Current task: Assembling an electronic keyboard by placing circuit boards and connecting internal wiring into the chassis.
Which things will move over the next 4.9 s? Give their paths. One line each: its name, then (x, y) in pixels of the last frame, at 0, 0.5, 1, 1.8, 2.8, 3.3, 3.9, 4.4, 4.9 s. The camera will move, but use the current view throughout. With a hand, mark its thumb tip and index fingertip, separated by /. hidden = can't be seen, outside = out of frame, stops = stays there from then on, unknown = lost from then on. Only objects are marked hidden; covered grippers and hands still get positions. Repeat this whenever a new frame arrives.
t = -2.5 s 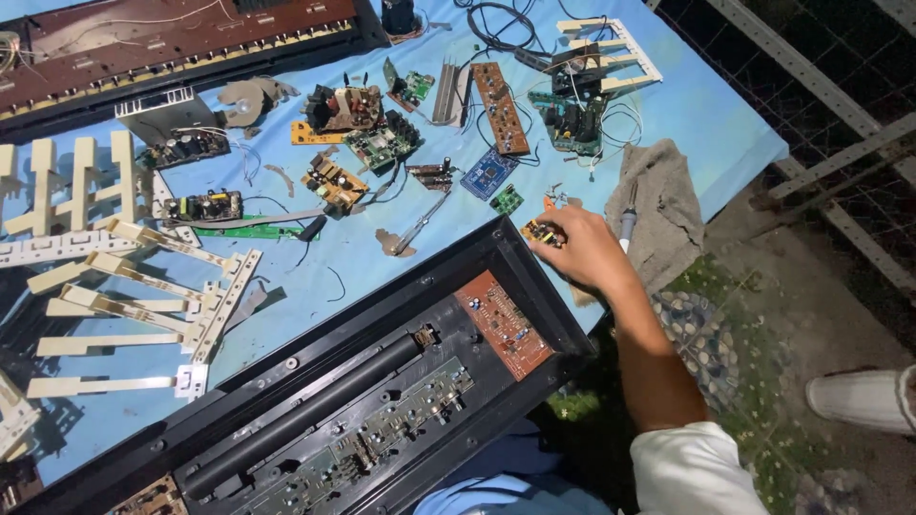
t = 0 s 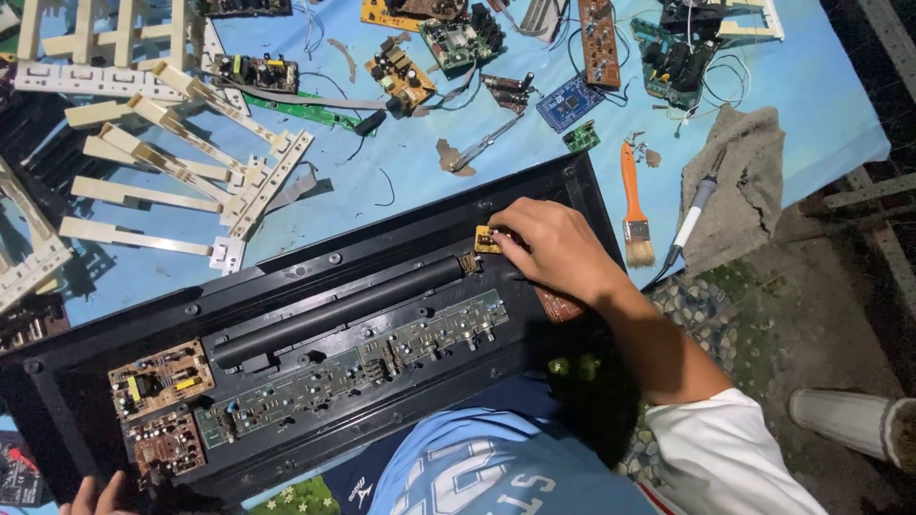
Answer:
small yellow circuit board: (488, 239) (497, 235) (503, 249) (508, 252) (507, 251) (510, 252) (508, 253) (500, 254) (498, 253)
right hand: (502, 237)/(497, 230) (509, 227)/(511, 223) (517, 241)/(517, 233) (519, 244)/(518, 236) (542, 256)/(538, 234) (529, 252)/(515, 229) (525, 257)/(506, 241) (517, 257)/(501, 242) (517, 257)/(502, 241)

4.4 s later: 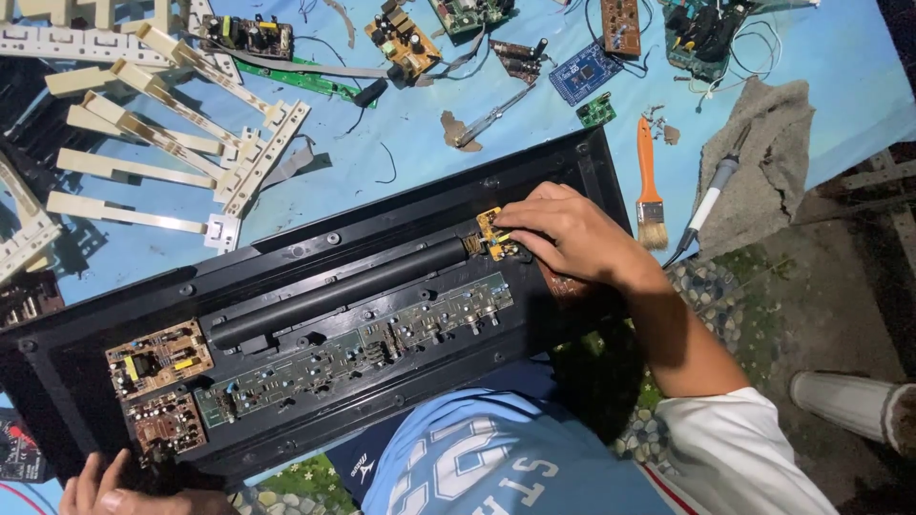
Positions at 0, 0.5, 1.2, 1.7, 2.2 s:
right hand: (516, 237)/(500, 221) (517, 237)/(501, 220) (525, 233)/(510, 217) (540, 233)/(525, 205) (539, 235)/(528, 206)

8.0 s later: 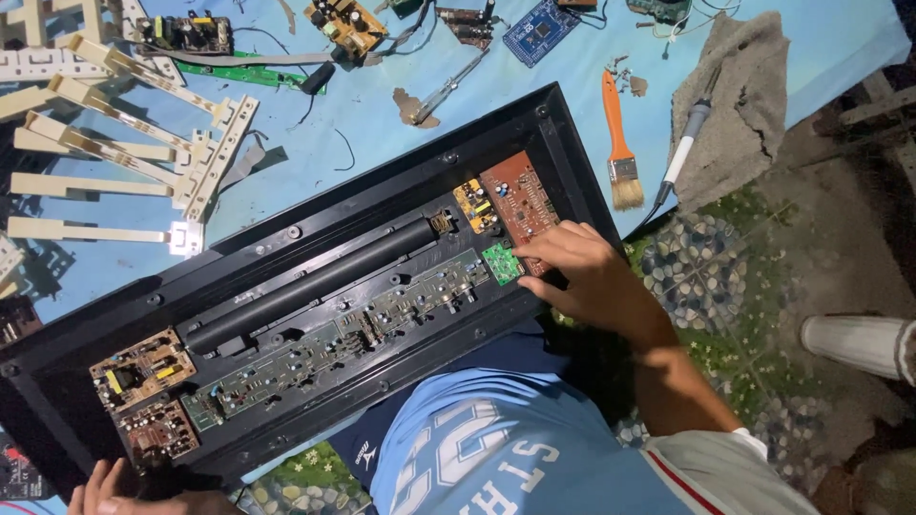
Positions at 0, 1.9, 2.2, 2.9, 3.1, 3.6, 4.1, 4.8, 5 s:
small green circuit board: (502, 262) (493, 226) (500, 224) (512, 228) (516, 227) (562, 164) outside hidden hidden
dark circuit board with yellow components: (190, 33) (190, 33) (190, 33) (190, 33) (190, 33) (190, 33) (190, 33) outside outside
right hand: (525, 284)/(516, 258) (520, 259)/(518, 241) (518, 261)/(516, 235) (512, 278)/(505, 250) (516, 271)/(508, 252) (553, 208)/(545, 185) (303, 17)/outside outside outside

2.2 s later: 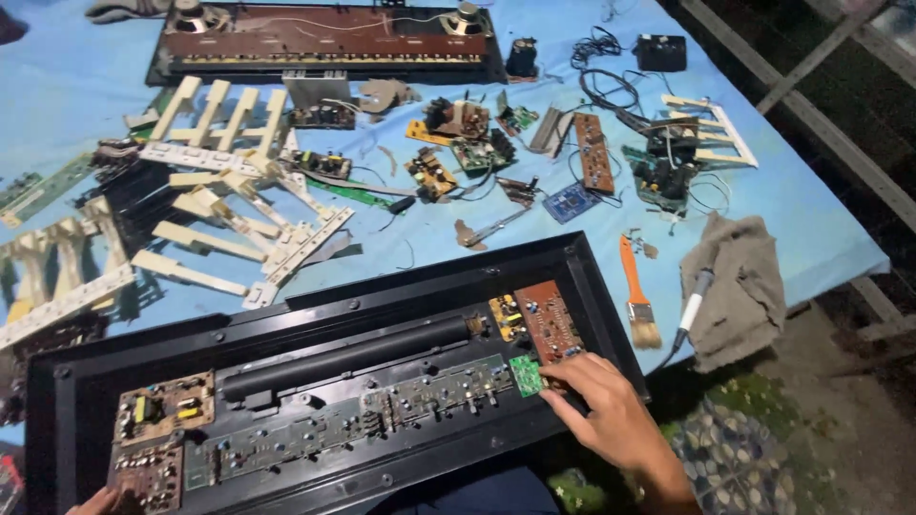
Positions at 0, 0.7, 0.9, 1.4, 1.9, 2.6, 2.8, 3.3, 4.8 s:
small green circuit board: (527, 376) (542, 382) (547, 383) (592, 328) (446, 199) hidden hidden hidden (444, 207)
dark circuit board with yellow components: (323, 164) (323, 164) (323, 164) (323, 164) (323, 164) (320, 144) (323, 141) (413, 214) (552, 393)
left hand: (51, 513)/(65, 488) outside/(109, 512) outside outside outside outside outside outside outside
right hand: (546, 399)/(545, 375) (539, 418)/(534, 391) (543, 413)/(536, 394) (576, 353)/(570, 333) (411, 209)/(405, 196) (335, 161)/(323, 141) (341, 158)/(326, 134) (430, 236)/(422, 202) (552, 420)/(568, 393)

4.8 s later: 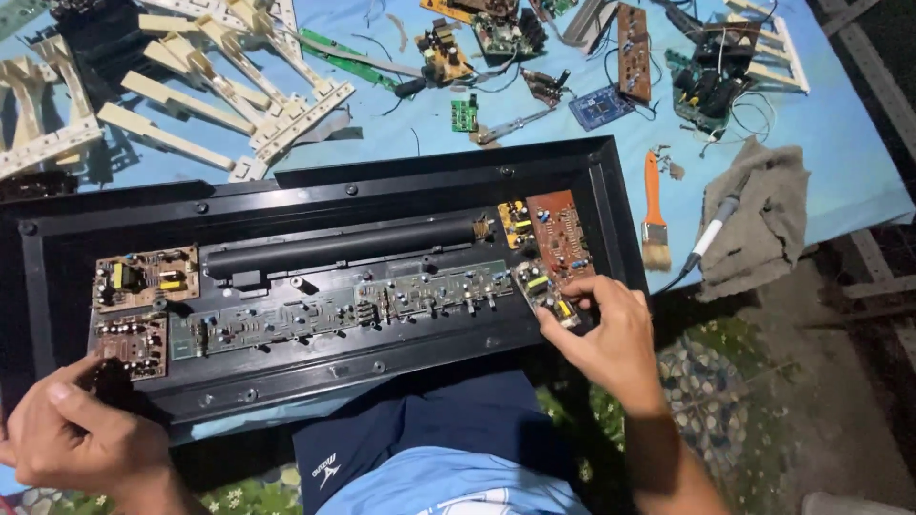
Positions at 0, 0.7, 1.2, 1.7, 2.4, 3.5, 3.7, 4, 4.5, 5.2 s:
dark circuit board with yellow components: (548, 295) (549, 290) (552, 269) (534, 272) (538, 268) (545, 273) (549, 273) (548, 275) (570, 215) (442, 90)
left hand: (61, 382)/(93, 357) (60, 390)/(91, 360) (34, 390)/(86, 365) (10, 419)/(42, 390) (1, 427)/(58, 396) (66, 386)/(61, 378) (73, 384)/(63, 374) (73, 381)/(62, 376) outside outside
right hand: (545, 318)/(566, 293) (548, 313)/(570, 288) (558, 292)/(576, 267) (543, 292)/(563, 268) (547, 286)/(569, 265) (553, 292)/(574, 271) (557, 292)/(577, 273) (556, 294)/(577, 273) (581, 234)/(598, 209) (455, 103)/(457, 69)

